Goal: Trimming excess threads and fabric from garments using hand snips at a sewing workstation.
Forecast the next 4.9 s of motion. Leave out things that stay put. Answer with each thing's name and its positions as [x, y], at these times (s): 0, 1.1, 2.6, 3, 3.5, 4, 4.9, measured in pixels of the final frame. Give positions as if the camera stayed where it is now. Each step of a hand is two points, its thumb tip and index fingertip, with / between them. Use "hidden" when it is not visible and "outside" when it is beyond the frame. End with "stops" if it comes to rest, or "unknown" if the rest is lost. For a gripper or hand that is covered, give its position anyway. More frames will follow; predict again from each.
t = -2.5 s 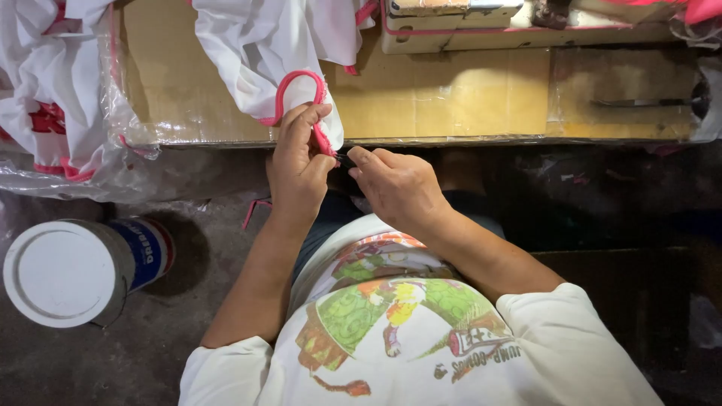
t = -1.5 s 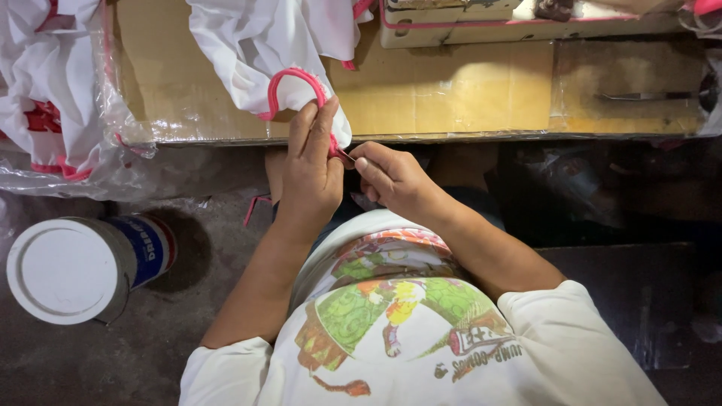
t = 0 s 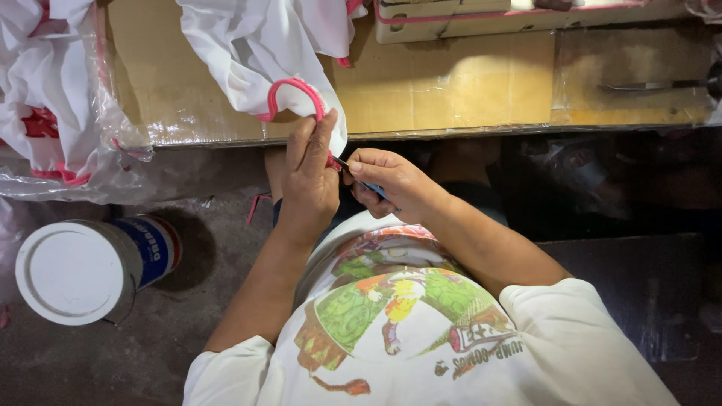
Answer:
white garment with pink trim: [278, 62] [277, 63] [274, 36] [280, 30] [280, 39] [280, 43] [281, 45]
black thread snips with blue handle: [361, 177] [367, 169] [328, 42] [341, 38] [362, 141] [359, 148] [360, 148]
left hand: [318, 158]/[335, 114] [324, 192]/[312, 151] [307, 158]/[318, 127] [311, 131]/[318, 102] [328, 149]/[339, 112] [332, 155]/[347, 110] [335, 156]/[353, 112]
right hand: [351, 164]/[351, 179] [347, 187]/[352, 184] [321, 62]/[330, 60] [328, 54]/[345, 63] [356, 154]/[356, 131] [361, 158]/[359, 140] [362, 157]/[359, 141]

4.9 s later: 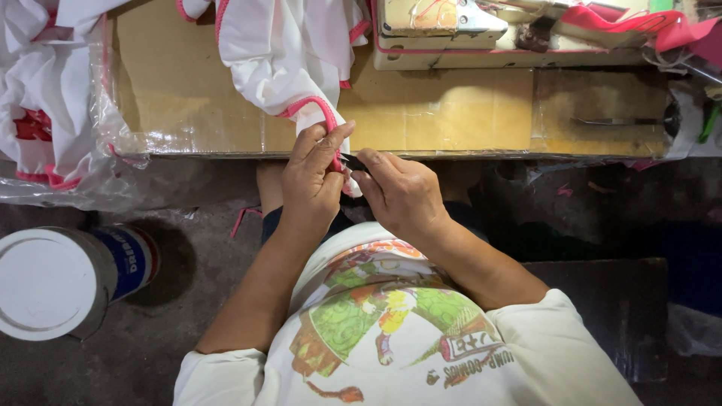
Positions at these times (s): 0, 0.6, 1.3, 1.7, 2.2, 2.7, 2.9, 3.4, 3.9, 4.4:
left hand: [332, 171]/[352, 130] [330, 175]/[344, 129] [331, 168]/[342, 129] [328, 170]/[339, 126] [326, 175]/[332, 123] [332, 171]/[337, 126] [329, 168]/[333, 122] [329, 173]/[336, 128] [330, 180]/[338, 131] [328, 174]/[329, 128]

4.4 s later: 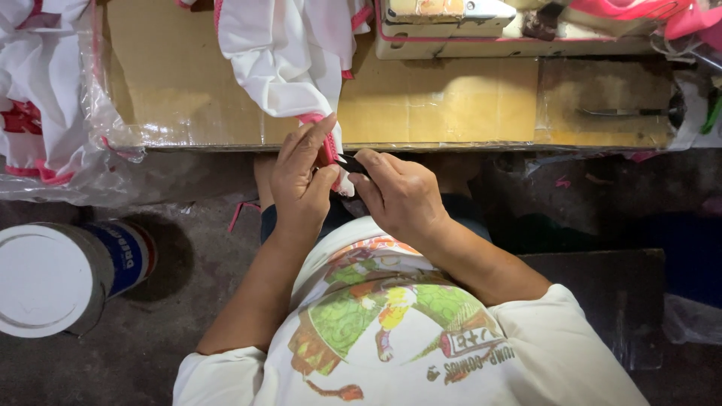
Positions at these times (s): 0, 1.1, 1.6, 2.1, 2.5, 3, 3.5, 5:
white garment with pink trim: [289, 61] [291, 63] [290, 64] [289, 64] [291, 65] [292, 64] [292, 64] [292, 39]
black thread snips with blue handle: [353, 165] [354, 158] [351, 161] [351, 166] [353, 160] [351, 161] [350, 159] [363, 133]
left hand: [330, 167]/[332, 120] [329, 176]/[342, 124] [334, 169]/[340, 129] [331, 176]/[327, 124] [331, 178]/[326, 123] [335, 177]/[332, 122] [335, 179]/[325, 121] [302, 146]/[275, 102]
right hand: [356, 174]/[356, 157] [352, 167]/[351, 152] [352, 170]/[353, 154] [352, 176]/[351, 159] [352, 170]/[356, 152] [354, 173]/[355, 157] [354, 169]/[351, 153] [337, 140]/[348, 148]

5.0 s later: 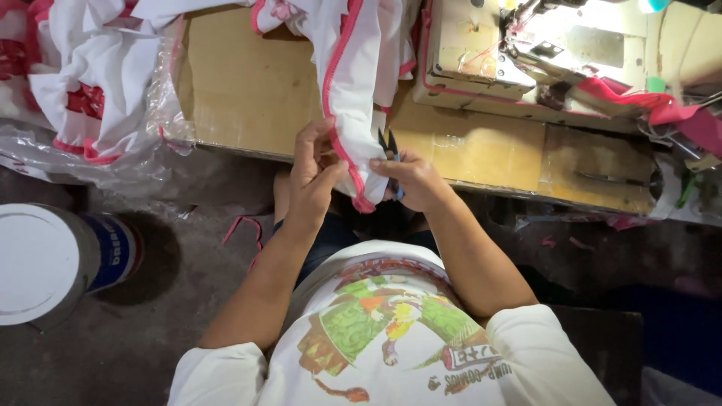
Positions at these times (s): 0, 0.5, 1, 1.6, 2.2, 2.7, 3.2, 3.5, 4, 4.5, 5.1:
black thread snips with blue handle: [393, 161] hidden hidden [389, 101] [398, 49] [380, 172] [383, 175] [382, 175] [384, 176] [385, 181] [382, 188]
left hand: [345, 162]/[330, 121] [330, 167]/[344, 126] [323, 178]/[341, 110] [327, 129]/[305, 66] [364, 159]/[378, 143] [356, 166]/[356, 121] [355, 161]/[356, 114] [357, 157]/[377, 130] [355, 158]/[362, 115] [352, 167]/[367, 121] [354, 171]/[368, 128]
right hand: [369, 164]/[377, 173] [379, 150]/[367, 146] [334, 164]/[344, 166] [362, 112]/[379, 114] [370, 45]/[390, 57] [389, 167]/[375, 170] [379, 158]/[372, 173] [379, 157]/[371, 172] [381, 160]/[374, 173] [380, 163]/[374, 178] [379, 172]/[372, 185]

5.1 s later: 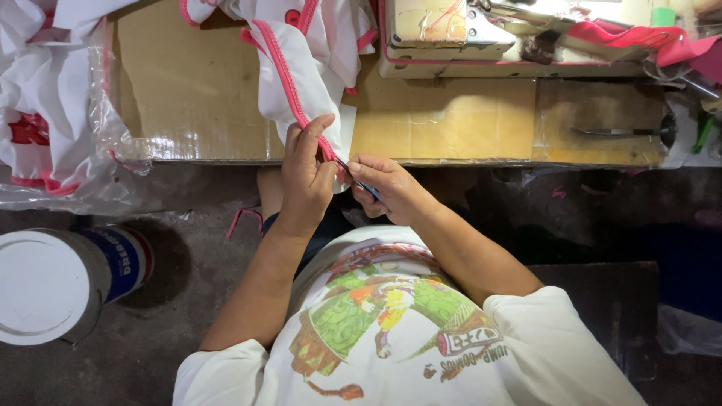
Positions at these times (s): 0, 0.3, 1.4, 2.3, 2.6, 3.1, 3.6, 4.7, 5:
left hand: [324, 166]/[330, 118] [327, 166]/[333, 119] [324, 176]/[331, 122] [326, 174]/[339, 134] [322, 176]/[326, 124] [323, 178]/[334, 129] [327, 173]/[341, 135] [323, 175]/[336, 135] [323, 176]/[335, 132]

